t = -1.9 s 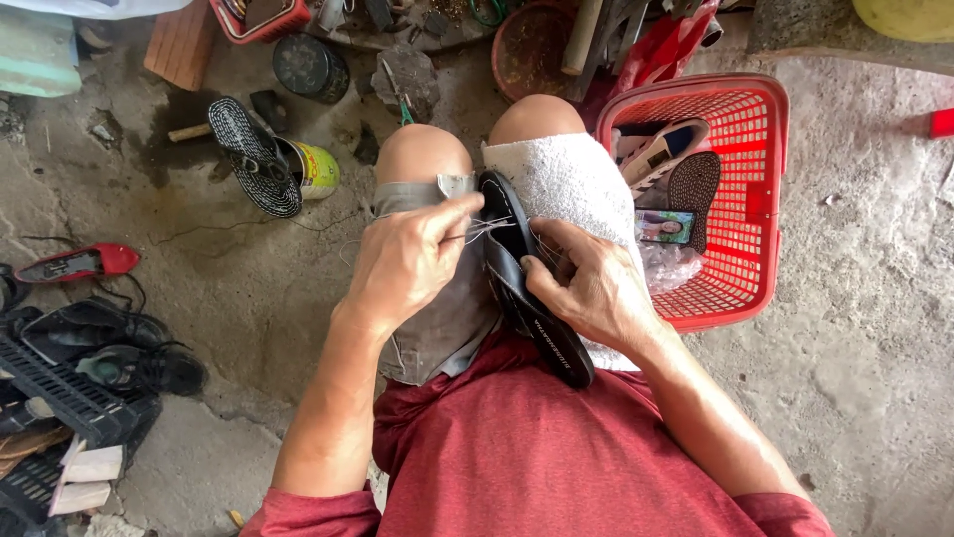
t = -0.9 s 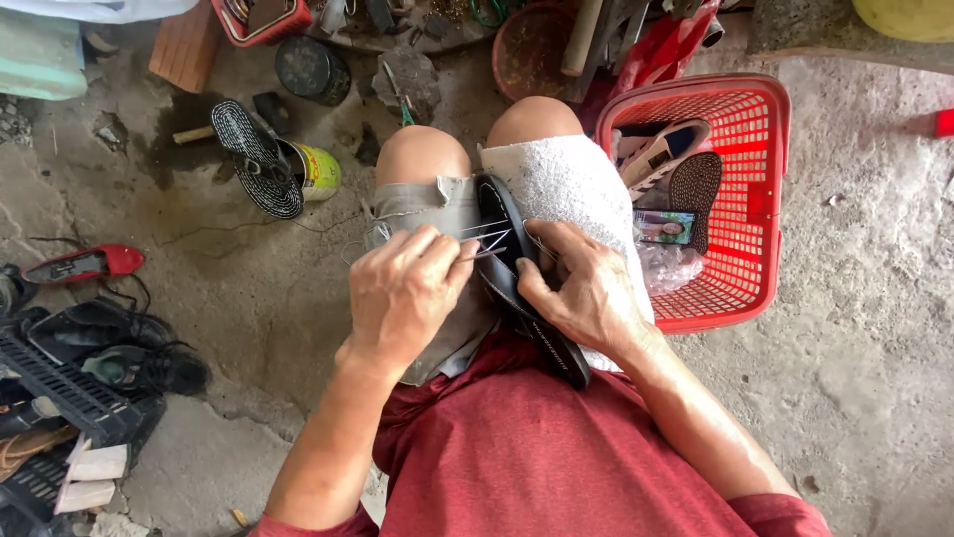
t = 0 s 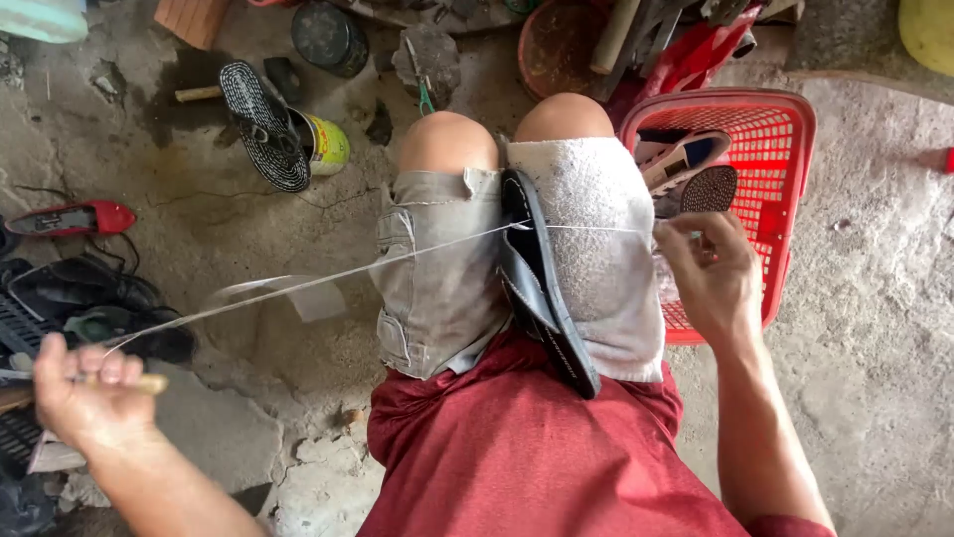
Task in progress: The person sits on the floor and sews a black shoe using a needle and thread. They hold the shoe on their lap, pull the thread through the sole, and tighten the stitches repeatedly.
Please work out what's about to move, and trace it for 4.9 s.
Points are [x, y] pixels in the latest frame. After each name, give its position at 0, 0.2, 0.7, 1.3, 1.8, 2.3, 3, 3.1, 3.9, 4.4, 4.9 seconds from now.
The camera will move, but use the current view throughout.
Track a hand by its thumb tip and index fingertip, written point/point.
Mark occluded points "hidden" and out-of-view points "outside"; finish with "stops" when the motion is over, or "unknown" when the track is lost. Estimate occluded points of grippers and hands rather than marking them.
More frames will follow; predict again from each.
black flip-flop sandal: [543, 283] [543, 283] [543, 283] [541, 277] [535, 276] [536, 283] [546, 278] [547, 277] [536, 267] [477, 298] [374, 367]
wooden-handled sewing awl: [127, 382] [149, 312] [479, 262] [478, 272] [483, 278] [511, 260] [523, 264] [523, 264] [523, 243] [443, 288] [319, 342]
white sewing thread: [373, 265] [405, 253] [504, 236] [514, 229] [555, 257] [547, 229] stops
left hand: [54, 342]/[67, 371] [167, 307]/[144, 298] [476, 247]/[479, 246] [479, 250]/[501, 243] [477, 258]/[502, 249] [492, 303]/[514, 272] [500, 308]/[525, 272] [500, 307]/[525, 273] [495, 263]/[533, 246] [449, 292]/[453, 290] [329, 349]/[339, 356]
right hand: [661, 231]/[666, 233] [609, 245]/[629, 215] [661, 264]/[649, 300] [587, 308]/[568, 292] [603, 308]/[591, 288] [520, 296]/[546, 254] [537, 290]/[541, 259] [538, 289]/[545, 257] [521, 292]/[544, 247] [467, 362]/[485, 289] [437, 309]/[412, 269]

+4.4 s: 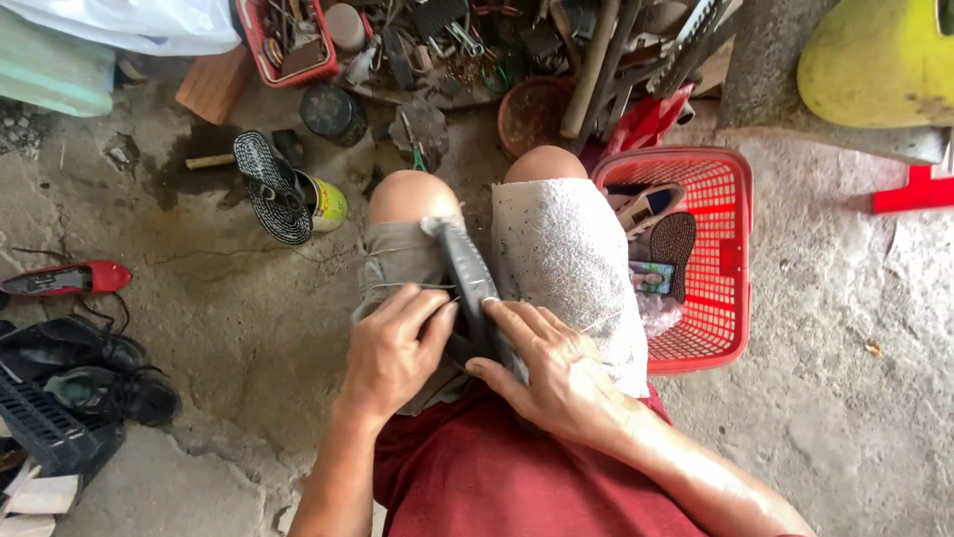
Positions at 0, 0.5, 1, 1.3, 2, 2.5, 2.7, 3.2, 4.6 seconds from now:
black flip-flop sandal: [480, 306] [385, 377] [386, 389] [424, 387] [503, 421] [505, 474] [502, 450] [498, 333] [491, 256]
wooden-handled sewing awl: [449, 303] [333, 357] [344, 358] [372, 362] [444, 395] [448, 455] [446, 410] [453, 291] [467, 213]
white sewing thread: [425, 286] [425, 286] [425, 286] [425, 286] [425, 286] [425, 286] [425, 286] [425, 286] [497, 210]
left hand: [454, 306]/[457, 305] [342, 363]/[351, 371] [351, 360]/[357, 364] [388, 365]/[388, 365] [466, 413]/[458, 410] [460, 469]/[457, 453] [455, 427]/[455, 409] [458, 297]/[460, 294] [468, 225]/[458, 228]
right hand: [473, 367]/[486, 301] [446, 316]/[426, 277] [443, 348]/[433, 331] [486, 340]/[485, 314] [518, 406]/[511, 351] [525, 457]/[518, 390] [519, 453]/[517, 384] [511, 341]/[514, 305] [512, 222]/[502, 205]

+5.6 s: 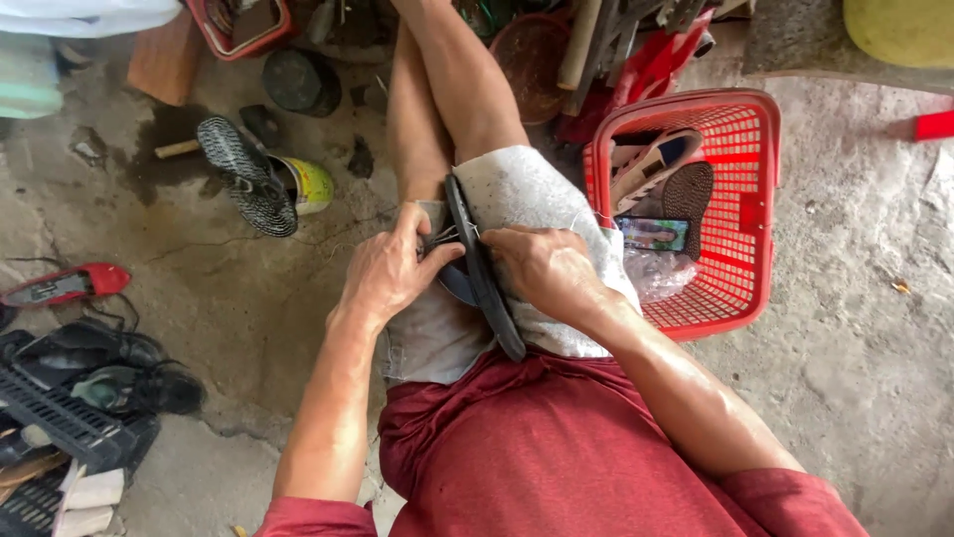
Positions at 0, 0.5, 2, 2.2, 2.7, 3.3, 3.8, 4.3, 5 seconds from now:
black flip-flop sandal: [480, 268] [483, 271] [498, 257] [499, 256] [498, 260] [514, 282] [514, 282] [514, 282] [513, 274]
wooden-handled sewing awl: [435, 237] [352, 281] [464, 240] [446, 269] [461, 248] [212, 373] [327, 313] [442, 253] [457, 247]
white sewing thread: [447, 234] [416, 249] [470, 229] [469, 246] [471, 238] [333, 280] [413, 253] [459, 242] [545, 230]
left hand: [463, 248]/[427, 233] [366, 279]/[333, 289] [454, 248]/[466, 240] [459, 273]/[456, 277] [454, 246]/[446, 256] [168, 337]/[173, 355] [360, 269]/[365, 260] [447, 249]/[452, 250] [449, 250]/[459, 244]
right hand: [496, 247]/[486, 241] [506, 256]/[502, 248] [529, 303]/[489, 266] [524, 297]/[483, 267] [527, 300]/[490, 267] [605, 212]/[621, 240] [508, 248]/[497, 235] [569, 238]/[553, 231] [518, 334]/[544, 255]

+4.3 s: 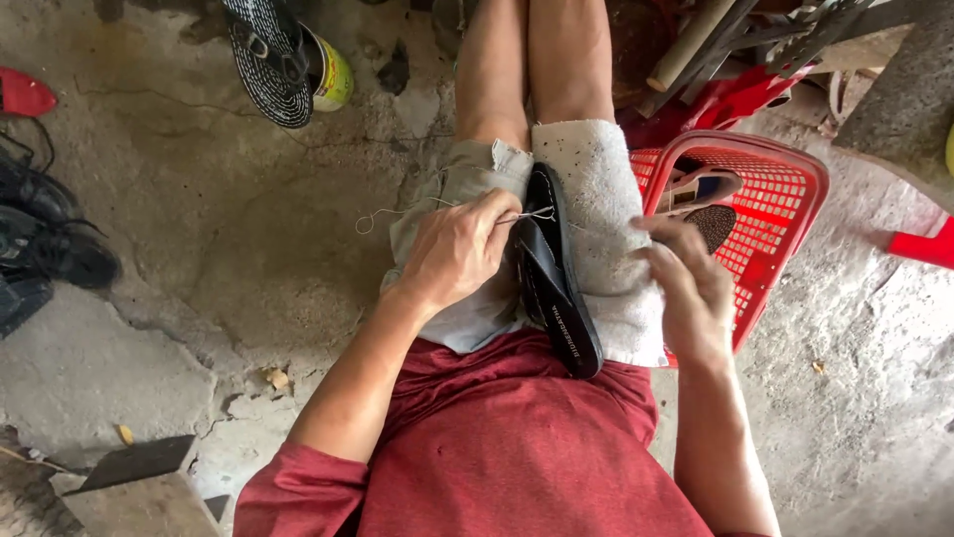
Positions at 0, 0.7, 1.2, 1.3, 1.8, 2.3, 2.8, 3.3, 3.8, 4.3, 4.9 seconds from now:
black flip-flop sandal: [556, 272] [557, 263] [562, 262] [562, 262] [564, 266] [567, 267] [579, 262] [583, 262] [531, 271] [504, 266] [508, 263]
wooden-handled sewing awl: [504, 219] [520, 218] [524, 224] [526, 226] [539, 230] [540, 214] [556, 210] [561, 212] [493, 226] [460, 229] [460, 228]
white sewing thread: [529, 215] [625, 234] stops
white towel: [599, 239] [599, 239] [599, 239] [599, 239] [599, 239] [599, 239] [599, 239] [599, 239] [610, 236] [604, 239] [626, 222]
left hand: [512, 217]/[516, 220] [510, 218]/[522, 216] [518, 222]/[528, 218] [521, 224]/[530, 219] [544, 224]/[559, 217] [556, 207]/[569, 201] [571, 204]/[584, 194] [578, 207]/[591, 200] [514, 217]/[521, 213] [478, 221]/[486, 216] [483, 227]/[490, 221]
right hand: [654, 253]/[631, 238] [567, 333]/[608, 258] [586, 324]/[581, 295] [587, 323]/[579, 298] [738, 232]/[731, 229] [656, 264]/[702, 258] [655, 260]/[720, 245] [689, 278]/[720, 258] [667, 239]/[669, 219] [616, 314]/[628, 275] [585, 254]/[595, 225]

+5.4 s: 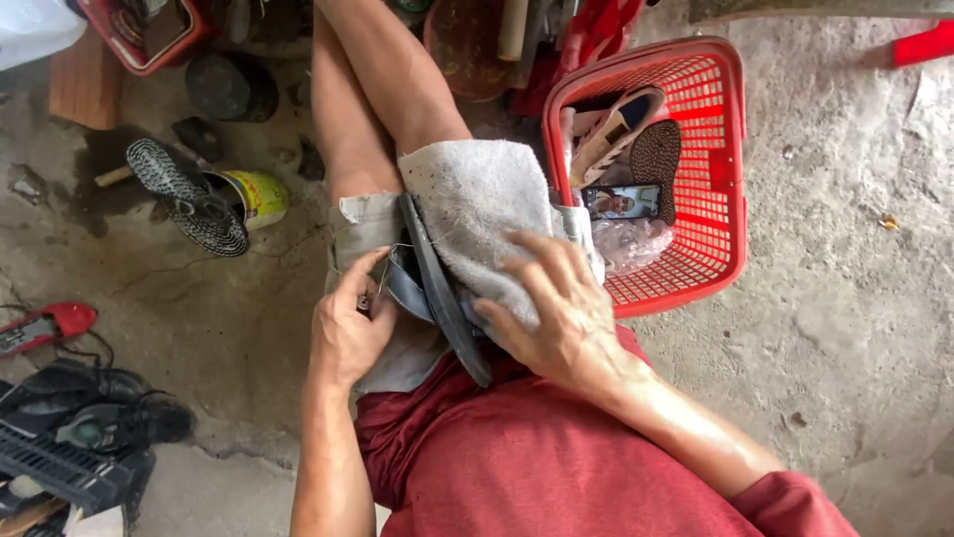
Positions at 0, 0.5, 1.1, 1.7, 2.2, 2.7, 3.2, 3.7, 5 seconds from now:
black flip-flop sandal: [438, 289] [419, 300] [394, 338] [391, 344] [396, 347] [402, 350] [391, 329] [486, 295] [532, 274]
wooden-handled sewing awl: [368, 297] hidden hidden hidden hidden hidden hidden [409, 284] [466, 262]
white towel: [480, 216] [491, 228] [496, 244] [491, 230] [505, 228] [500, 235] [507, 221] stops
left hand: [387, 296]/[386, 254] [395, 255]/[403, 255] [365, 292]/[370, 297] [366, 290]/[372, 296] [370, 292]/[378, 294] [383, 296]/[390, 293] [368, 275]/[371, 293] [429, 275]/[433, 280] [454, 312]/[466, 272]
right hand: [480, 310]/[496, 271] [541, 331]/[532, 320] [536, 212]/[560, 207] [525, 238]/[554, 190] [589, 287]/[593, 278] [569, 271]/[569, 255] [468, 403]/[504, 419] [508, 340]/[505, 281] [577, 274]/[574, 290]

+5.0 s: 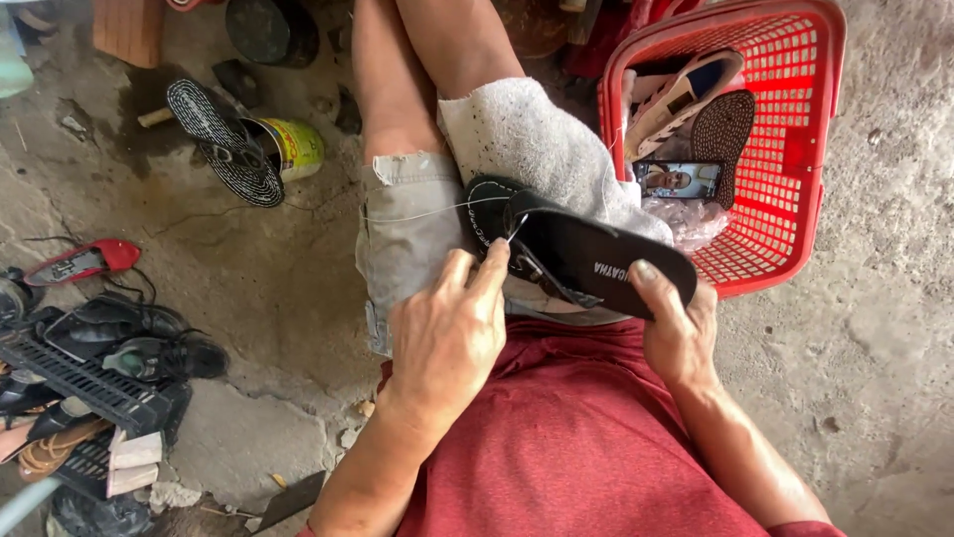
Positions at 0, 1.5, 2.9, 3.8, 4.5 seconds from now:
black flip-flop sandal: [578, 254] [499, 279] [447, 284] [446, 289] [460, 275]
wooden-handled sewing awl: [510, 236] [424, 259] hidden hidden hidden
white sewing thread: [455, 206] [455, 206] [455, 206] [593, 181] [480, 213]
left hand: [493, 288]/[509, 247] [426, 262]/[441, 254] [393, 245]/[417, 229] [426, 245]/[418, 246] [420, 243]/[424, 222]
right hand: [629, 259]/[622, 274] [504, 331]/[498, 256] [476, 355]/[458, 275] [468, 226]/[463, 227] [499, 218]/[478, 155]

